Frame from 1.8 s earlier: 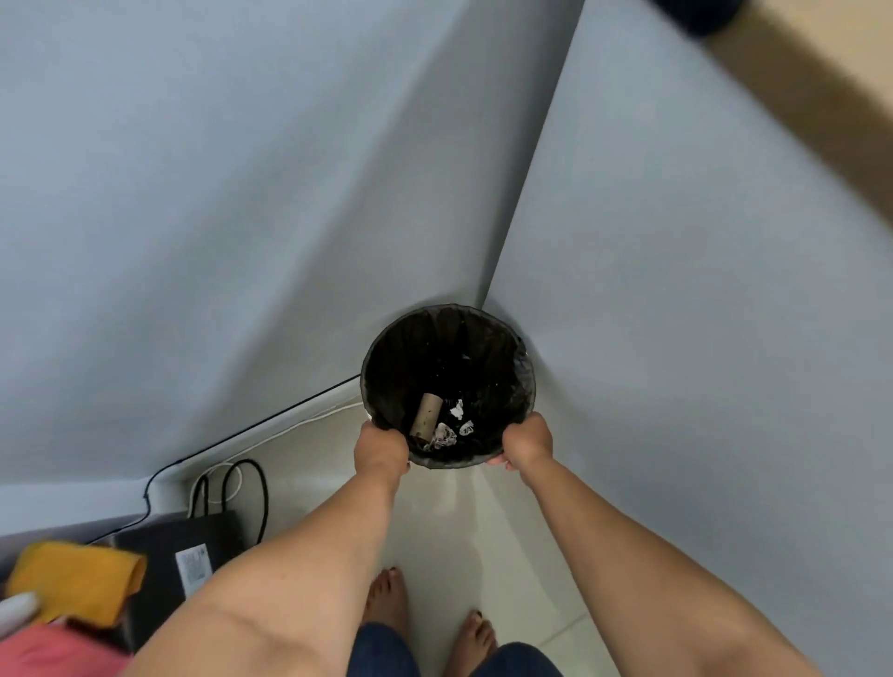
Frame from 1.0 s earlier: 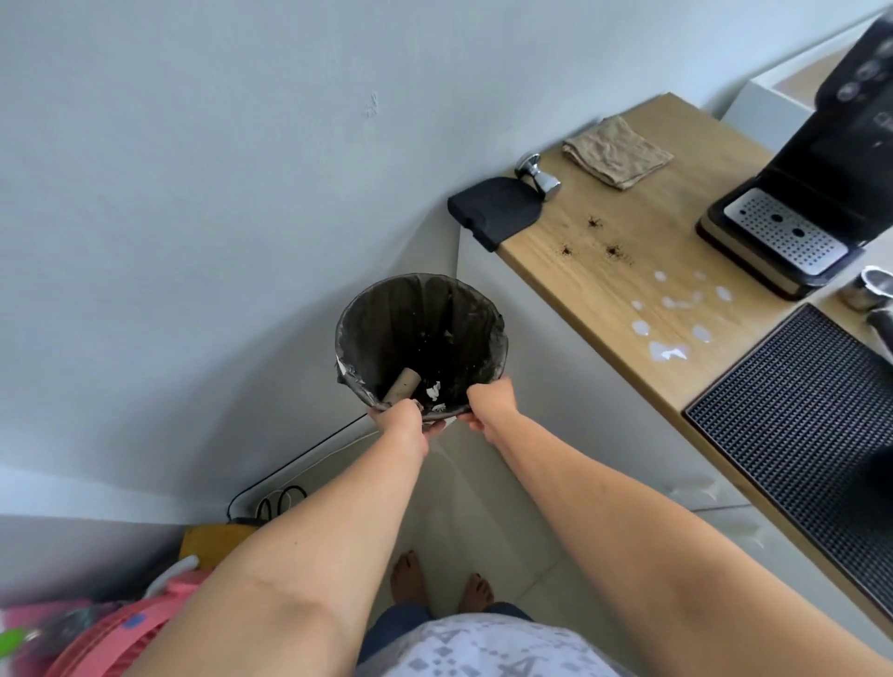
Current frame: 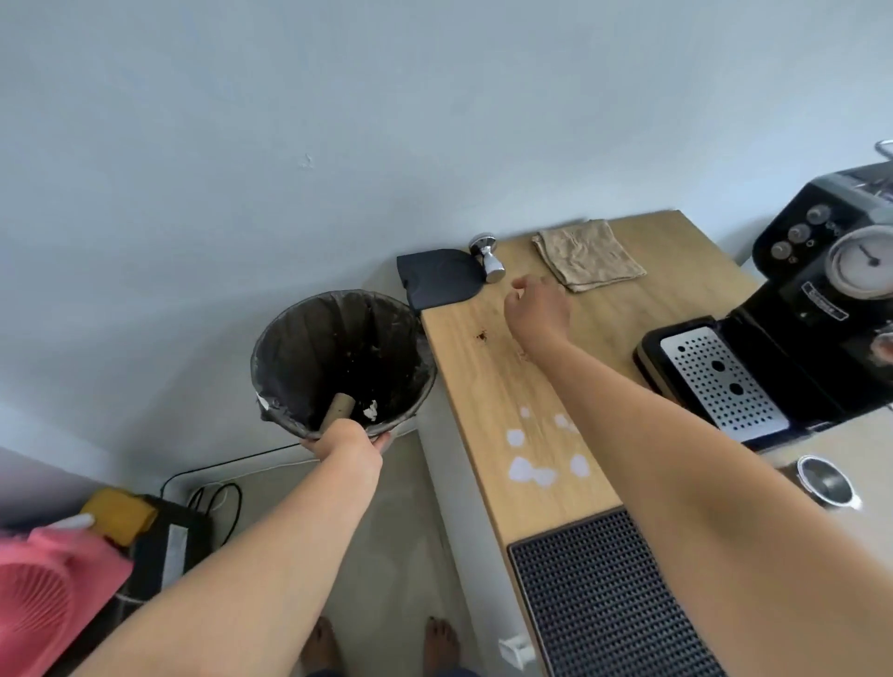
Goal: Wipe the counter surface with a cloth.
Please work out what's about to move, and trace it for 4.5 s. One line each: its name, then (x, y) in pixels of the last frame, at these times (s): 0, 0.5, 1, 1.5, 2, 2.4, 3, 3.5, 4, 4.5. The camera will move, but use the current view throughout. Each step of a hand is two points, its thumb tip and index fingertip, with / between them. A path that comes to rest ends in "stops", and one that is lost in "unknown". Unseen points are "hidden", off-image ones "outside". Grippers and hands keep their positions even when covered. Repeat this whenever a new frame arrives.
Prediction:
black round trash can: (345, 366) (339, 357) (335, 349) (344, 376) (347, 385) (339, 393) (349, 398) (350, 404) (348, 397) (345, 381)
beige cloth: (587, 254) (592, 251) (593, 258) (588, 303) (512, 319) (375, 357) (583, 326) (462, 340) (453, 291) (560, 319)
left hand: (332, 437)/(306, 430) (349, 417)/(339, 419) (339, 419)/(329, 418) (328, 453)/(312, 447) (338, 467)/(310, 451) (308, 468)/(310, 465) (312, 485)/(307, 469) (328, 485)/(317, 473) (320, 457)/(316, 458) (296, 451)/(305, 447)
right hand: (516, 294)/(517, 284) (538, 262)/(583, 241) (579, 264)/(592, 241) (580, 292)/(589, 291) (512, 323)/(513, 294) (375, 365)/(374, 337) (584, 334)/(578, 317) (449, 352)/(461, 320) (457, 307)/(451, 295) (552, 325)/(563, 315)

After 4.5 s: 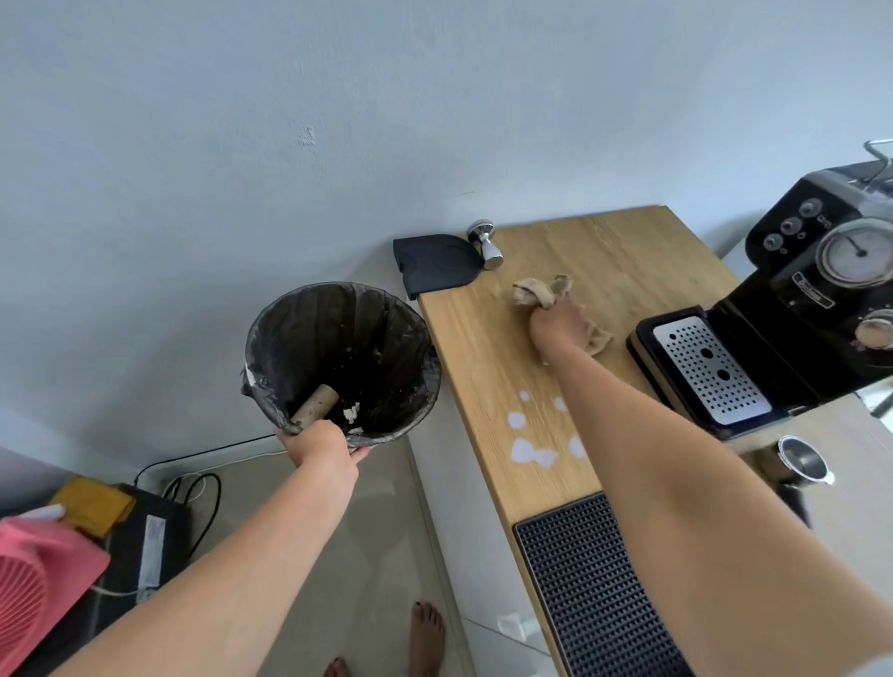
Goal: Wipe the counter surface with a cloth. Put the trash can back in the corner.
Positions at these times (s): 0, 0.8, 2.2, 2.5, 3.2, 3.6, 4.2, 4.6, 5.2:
black round trash can: (343, 364) (344, 368) hidden (347, 393) (347, 390) (347, 386) (346, 382) (321, 381) (318, 405)
beige cloth: (555, 307) (512, 269) (528, 289) (466, 335) (505, 303) (517, 320) (500, 308) (516, 324) (516, 324)
left hand: (295, 434)/(301, 431) (321, 430)/(305, 433) unknown
right hand: (549, 312)/(559, 303) (521, 286)/(508, 274) (523, 306)/(517, 287) (459, 352)/(461, 322) (518, 292)/(513, 287) (538, 306)/(535, 292) (463, 303)/(506, 278) (399, 343)/(414, 321) (392, 429)/(387, 420)

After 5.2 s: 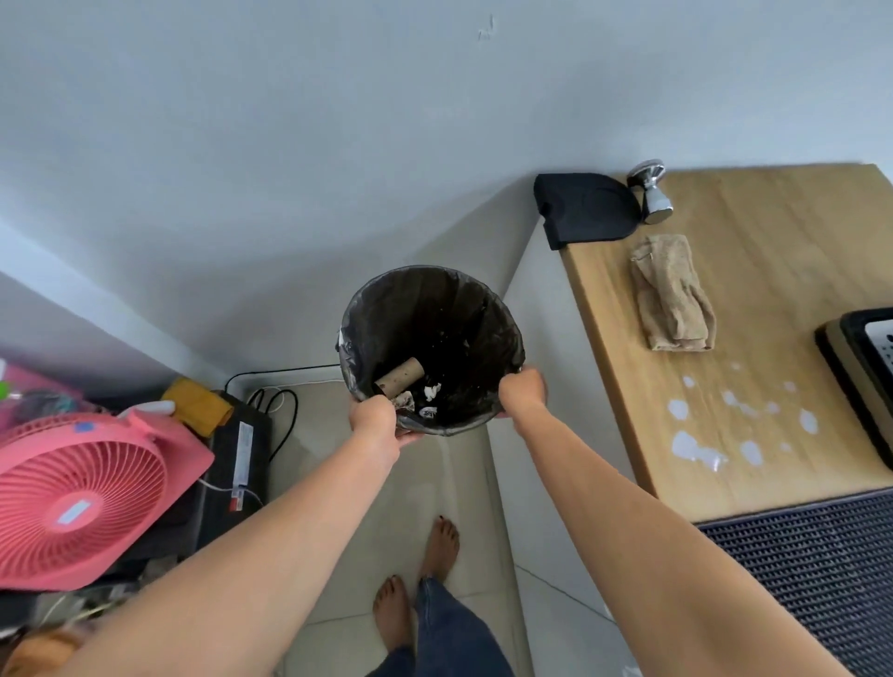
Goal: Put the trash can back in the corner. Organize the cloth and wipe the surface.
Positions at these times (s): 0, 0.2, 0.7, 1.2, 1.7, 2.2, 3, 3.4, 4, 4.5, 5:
black round trash can: (431, 350) (433, 352) (438, 372) (439, 387) stops
beige cloth: (671, 293) (671, 293) (671, 293) (671, 293) (671, 293) (671, 293) (650, 282) (664, 296) (694, 435) (707, 460) (790, 455)
left hand: (382, 416)/(378, 393) (388, 413)/(382, 392) (398, 410)/(392, 387) (406, 413)/(401, 399) (411, 412)/(407, 403) (412, 380)/(418, 373) (582, 222)/(603, 225) (629, 224)/(651, 230) (681, 282)/(717, 287) (690, 294)/(715, 274) (687, 283)/(715, 273)
right hand: (508, 388)/(499, 376) (507, 389)/(498, 377) (486, 410)/(486, 402) (479, 421)/(480, 413) (482, 417)/(486, 410) (478, 374)/(486, 372) (629, 270)/(690, 254) (668, 276)/(693, 279) (776, 428)/(789, 443) (701, 386)/(760, 400) (807, 379)/(853, 404)

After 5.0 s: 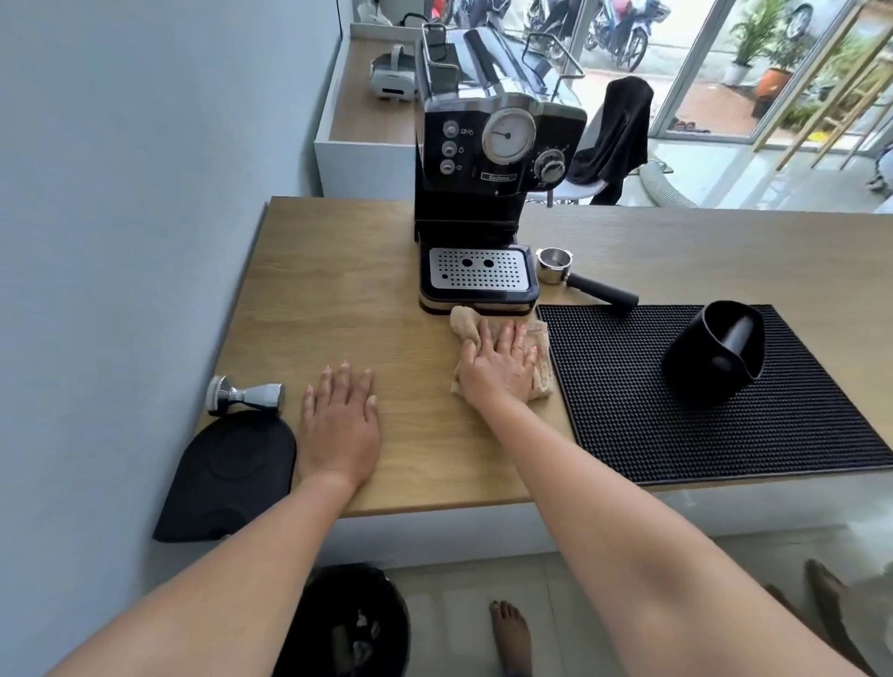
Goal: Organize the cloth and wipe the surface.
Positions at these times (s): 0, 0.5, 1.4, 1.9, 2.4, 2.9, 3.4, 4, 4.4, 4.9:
beige cloth: (500, 352) (463, 411) (489, 352) (489, 400) (371, 432) (364, 404) (488, 358) (430, 358) (365, 373) (274, 323)
left hand: (368, 395)/(359, 364) (355, 395)/(343, 359) (359, 398)/(351, 367) (356, 399)/(352, 368) (258, 444)/(264, 424) (265, 451)/(240, 427) (350, 422)/(343, 397) (326, 426)/(327, 402) (258, 431)/(204, 426) (262, 435)/(222, 429)
right hand: (472, 341)/(489, 318) (451, 432)/(446, 392) (476, 359)/(493, 327) (480, 416)/(485, 378) (352, 485)/(338, 438) (332, 454)/(331, 407) (474, 371)/(482, 339) (423, 368)/(418, 335) (368, 378)/(351, 346) (264, 328)/(254, 303)

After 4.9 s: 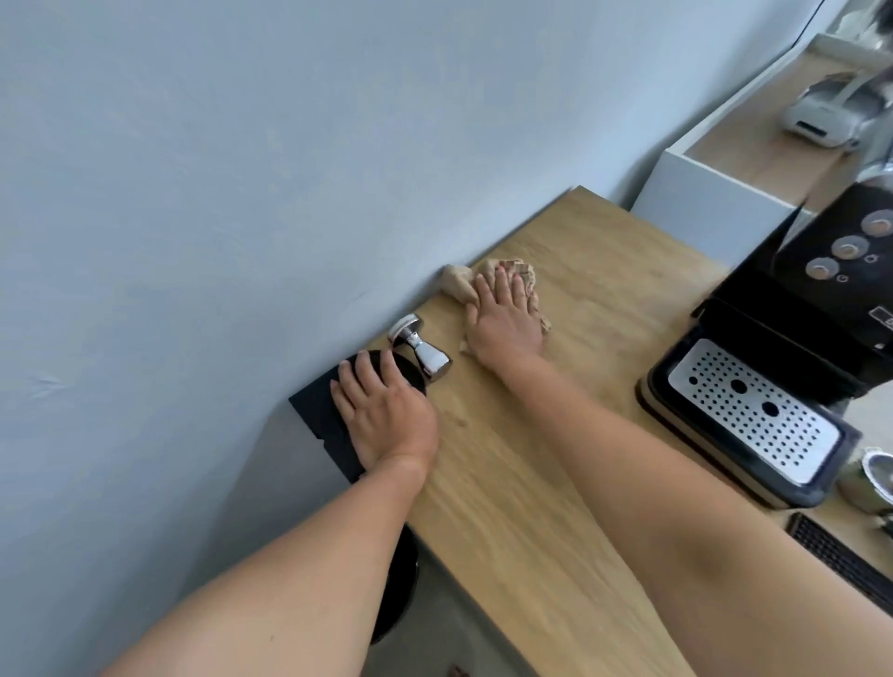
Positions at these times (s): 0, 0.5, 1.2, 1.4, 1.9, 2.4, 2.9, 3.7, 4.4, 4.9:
beige cloth: (494, 296) (546, 278) (534, 355) (509, 447) (620, 483) (456, 535) (519, 457) (391, 563) (517, 408) (532, 296)
left hand: (401, 389)/(382, 360) (402, 391)/(382, 358) (400, 384)/(378, 347) (400, 388)/(380, 352) (384, 401)/(379, 363) (382, 408)/(378, 367) (384, 411)/(387, 374) (403, 419)/(411, 490) (468, 361)/(486, 388) (492, 262)/(512, 248)
right hand: (473, 302)/(484, 274) (519, 279)/(535, 255) (505, 363)/(519, 331) (481, 470)/(487, 420) (581, 478)/(621, 450) (424, 567)/(439, 508) (476, 462)/(515, 425) (424, 546)/(389, 530) (555, 409)/(539, 392) (559, 316)/(566, 302)

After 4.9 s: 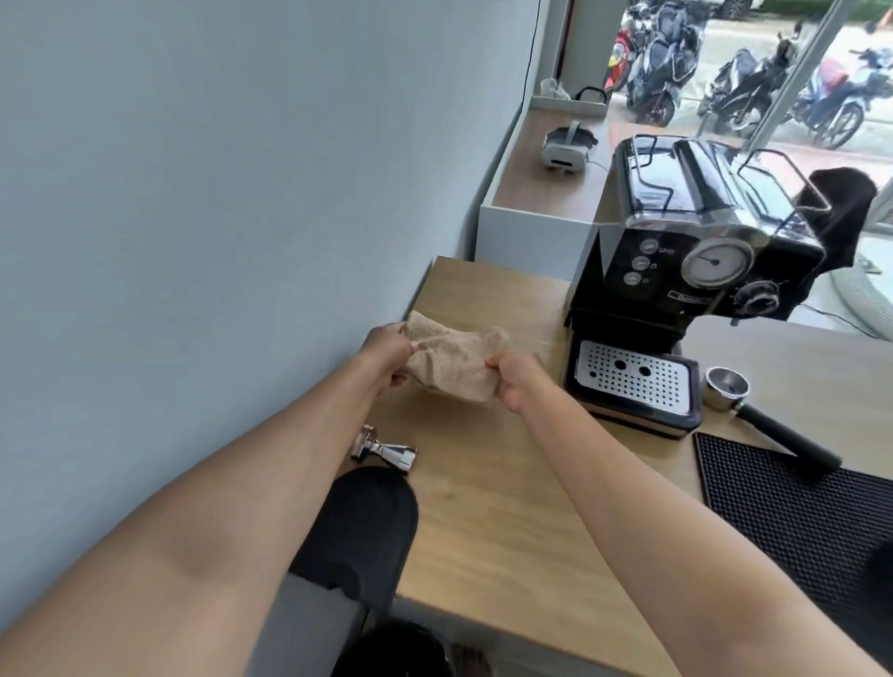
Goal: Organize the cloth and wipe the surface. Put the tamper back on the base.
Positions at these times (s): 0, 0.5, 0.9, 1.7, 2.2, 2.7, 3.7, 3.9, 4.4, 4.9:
beige cloth: (455, 359) (442, 354) stops
metal coffee tamper: (384, 449) (384, 449) (384, 449) (384, 449) (379, 443) (387, 450) (410, 512) (406, 515) stops
black rubber tamping mat: (357, 533) (357, 533) (357, 533) (357, 533) (357, 533) (357, 542) (400, 562) (399, 564) (396, 567) (410, 565)
left hand: (415, 347)/(425, 329) (403, 345)/(409, 319) (434, 356)/(429, 327) (397, 371)/(410, 364) (345, 509)/(343, 532) (348, 561)/(343, 563) (397, 582)/(382, 581) (397, 581)/(382, 582) (397, 581)/(384, 582) (344, 531)/(330, 487)
right hand: (485, 367)/(483, 353) (480, 352)/(484, 329) (450, 354)/(462, 321) (438, 388)/(439, 388) (373, 461)/(398, 423) (397, 444)/(397, 441) (389, 488)/(415, 487) (381, 491)/(415, 487) (380, 486)/(414, 486) (409, 450)/(415, 454)

